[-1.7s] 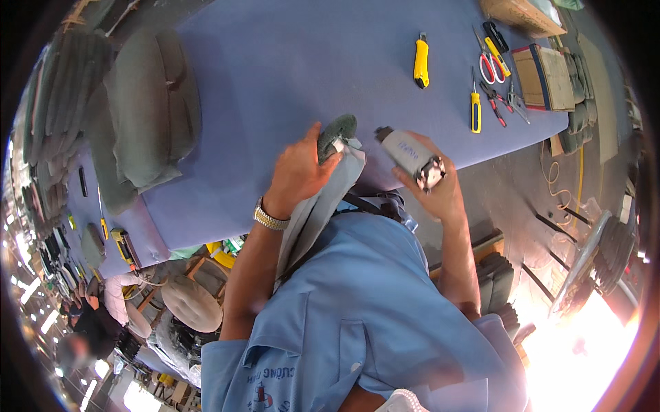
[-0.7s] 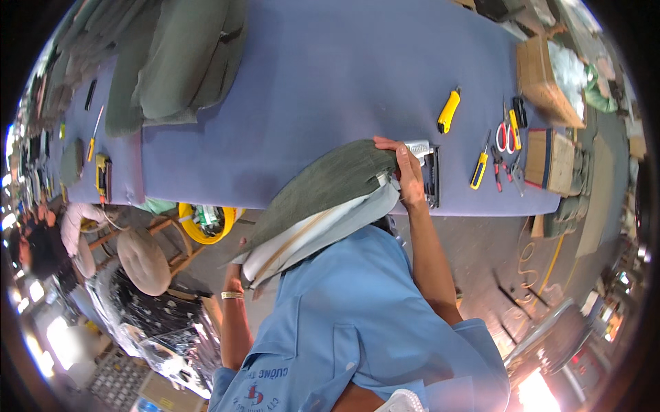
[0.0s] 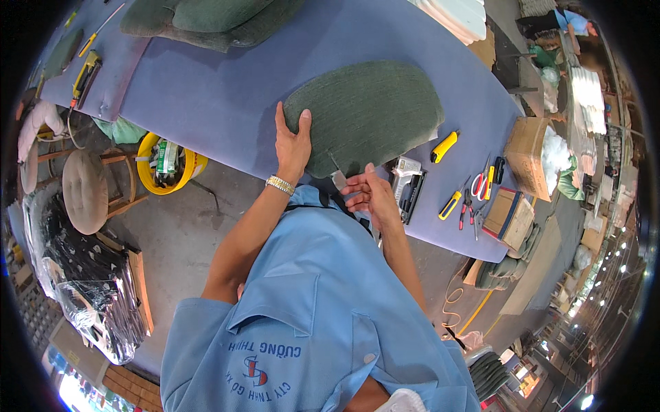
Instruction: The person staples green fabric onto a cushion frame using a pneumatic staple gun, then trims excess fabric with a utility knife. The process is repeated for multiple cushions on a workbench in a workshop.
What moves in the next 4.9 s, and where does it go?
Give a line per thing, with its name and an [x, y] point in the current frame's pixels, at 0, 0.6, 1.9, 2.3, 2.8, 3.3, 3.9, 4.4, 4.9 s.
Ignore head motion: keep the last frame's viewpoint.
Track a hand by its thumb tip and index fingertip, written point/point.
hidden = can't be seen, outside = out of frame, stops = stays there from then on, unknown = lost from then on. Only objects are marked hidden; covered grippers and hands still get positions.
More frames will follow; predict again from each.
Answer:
green fabric-covered cushion: [363, 115] [371, 107] [370, 86] [367, 83] [373, 82] [375, 89] [373, 92] [372, 88] [371, 87]
silver pneumatic staple gun: [406, 181] [406, 181] [406, 181] [406, 181] [406, 181] [404, 181] [425, 176] [361, 146] [357, 152]
left hand: [308, 111]/[277, 104] [302, 111]/[298, 121] [313, 129]/[321, 97] [312, 121]/[301, 95] [310, 111]/[300, 87] [320, 116]/[301, 89] [326, 125]/[308, 93] [317, 133]/[308, 94] [313, 135]/[309, 93]
right hand: [371, 163]/[352, 180] [354, 128]/[360, 153] [335, 101]/[348, 119] [324, 106]/[326, 112] [320, 110]/[317, 109] [397, 192]/[414, 181] [400, 191]/[407, 184] [345, 170]/[351, 151] [344, 175]/[348, 148]

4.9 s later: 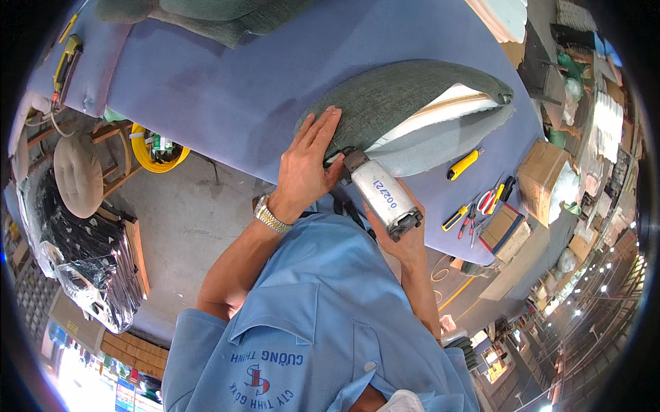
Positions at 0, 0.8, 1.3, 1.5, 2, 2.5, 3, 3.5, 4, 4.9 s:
green fabric-covered cushion: [410, 115] [413, 109] [411, 124] [406, 124] [404, 128] [354, 202] [355, 195] [365, 208] [384, 215] [381, 190]
silver pneumatic staple gun: [383, 194] [364, 183] [413, 185] [437, 224] [437, 224] [437, 224] [437, 224] [437, 224] [416, 208] [438, 247]
left hand: [335, 157]/[337, 111] [326, 142]/[326, 90] [342, 159]/[345, 113] [338, 170]/[348, 129] [334, 176]/[352, 137] [250, 230]/[264, 192] [424, 165]/[422, 156] [416, 199]/[426, 164] [412, 198]/[428, 167] [403, 204]/[424, 172]
right hand: [365, 214]/[373, 184] [353, 202]/[361, 170] [411, 196]/[420, 187] [466, 175]/[454, 170] [484, 118]/[475, 127] [428, 196]/[414, 206] [425, 193]/[411, 198] [423, 197]/[413, 202] [406, 205]/[416, 200] [414, 253]/[440, 230]

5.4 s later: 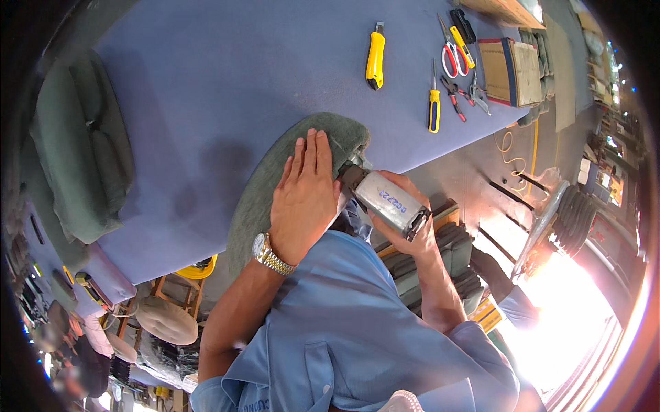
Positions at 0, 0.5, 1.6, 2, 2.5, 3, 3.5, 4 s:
green fabric-covered cushion: [280, 185] [290, 217] [276, 187] [274, 182] [278, 181] [273, 182] [273, 182] [306, 206]
silver pneumatic staple gun: [388, 202] [384, 197] [381, 215] [382, 213] [376, 220] [373, 218] [373, 221] [371, 179]
left hand: [328, 183]/[319, 134] [325, 169]/[322, 122] [327, 193]/[318, 142] [328, 199]/[322, 145] [320, 195]/[318, 142] [317, 196]/[309, 142] [312, 196]/[307, 141] [322, 157]/[310, 110]
right hand: [373, 213]/[377, 175] [366, 204]/[370, 168] [360, 222]/[368, 184] [363, 223]/[367, 184] [356, 229]/[363, 187] [353, 228]/[360, 186] [354, 233]/[356, 190] [353, 194]/[362, 152]

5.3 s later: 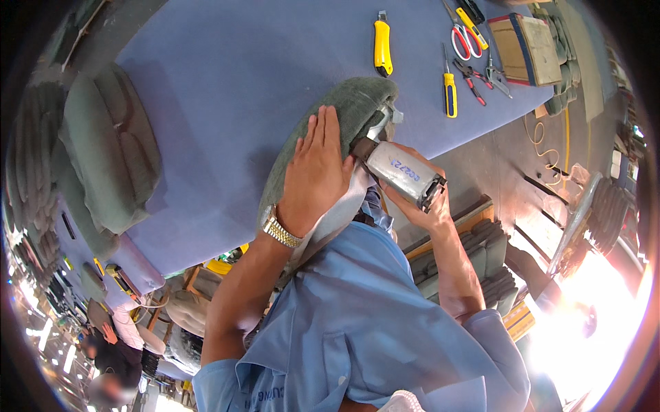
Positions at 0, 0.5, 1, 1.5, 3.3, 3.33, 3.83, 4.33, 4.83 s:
green fabric-covered cushion: [332, 163] [329, 158] [327, 187] [328, 183] [334, 159] [333, 160] [322, 161] [305, 182] [323, 172]
silver pneumatic staple gun: [402, 172] [402, 180] [394, 176] [391, 175] [384, 210] [383, 211] [360, 192] [369, 152] [387, 129]
left hand: [345, 158]/[329, 108] [342, 162]/[331, 107] [347, 157]/[335, 99] [338, 161]/[326, 117] [332, 180]/[318, 126] [332, 182]/[318, 127] [329, 167]/[292, 121] [249, 183]/[247, 165] [294, 133]/[289, 113]
right hand: [385, 187]/[388, 148] [386, 194]/[387, 152] [379, 192]/[379, 153] [375, 186]/[379, 150] [371, 217]/[371, 176] [371, 218]/[371, 178] [347, 207]/[349, 164] [358, 176]/[354, 141] [378, 154]/[375, 121]

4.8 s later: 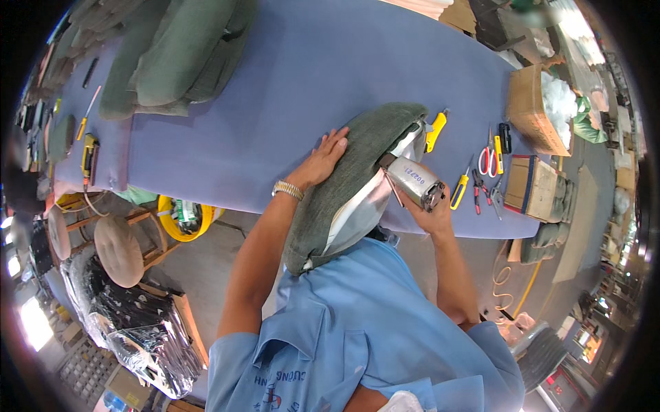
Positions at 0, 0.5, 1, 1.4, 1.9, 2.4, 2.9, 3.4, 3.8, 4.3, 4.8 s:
green fabric-covered cushion: [351, 183] [365, 177] [370, 161] [370, 157] [369, 160] [368, 161] [358, 175] [363, 172] [364, 165] stops
silver pneumatic staple gun: [415, 179] [418, 174] [403, 197] [404, 191] [403, 198] [399, 202] [393, 188] [390, 192] [389, 202] [392, 206] [388, 208]
left hand: [346, 144]/[345, 132] [374, 163]/[363, 132] [364, 181]/[351, 134] [364, 183]/[352, 135] [357, 189]/[354, 138] [359, 188]/[351, 137] [351, 165]/[344, 124] [355, 183]/[341, 142] [348, 192]/[333, 147] [347, 192]/[338, 145] [346, 195]/[338, 145]
right hand: [399, 193]/[409, 169] [399, 185]/[409, 160] [390, 204]/[396, 172] [394, 202]/[396, 168] [392, 208]/[393, 175] [388, 216]/[390, 178] [381, 204]/[386, 171] [377, 205]/[385, 170] [380, 211]/[384, 178] [383, 215]/[384, 182] [379, 217]/[381, 185]

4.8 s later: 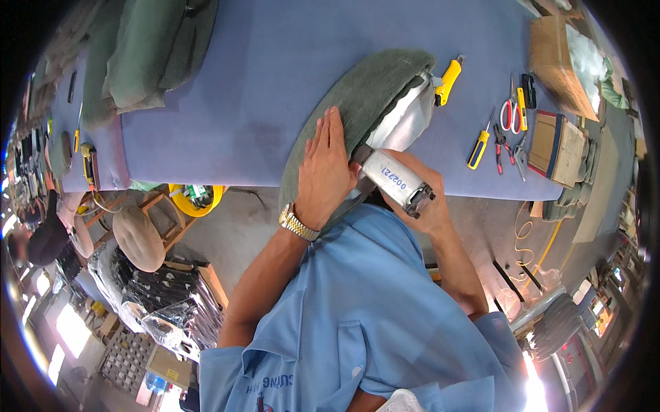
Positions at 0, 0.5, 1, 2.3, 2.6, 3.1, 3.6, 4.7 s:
green fabric-covered cushion: [359, 132] [360, 127] [349, 130] stops
silver pneumatic staple gun: [394, 180] [383, 187] [371, 166] [382, 167] [386, 179] [385, 185] [379, 183] [373, 196]
left hand: [348, 163]/[331, 108] [352, 162]/[335, 110] [308, 134]/[311, 110] [338, 165]/[307, 122] [341, 169]/[310, 125] [338, 172]/[312, 122] [342, 171]/[317, 119] [336, 188]/[308, 138]
right hand: [385, 191]/[384, 154] [376, 211]/[376, 160] [362, 184]/[361, 144] [376, 181]/[362, 141] [379, 190]/[365, 152] [376, 202]/[366, 155] [372, 200]/[361, 158] [377, 218]/[359, 167]

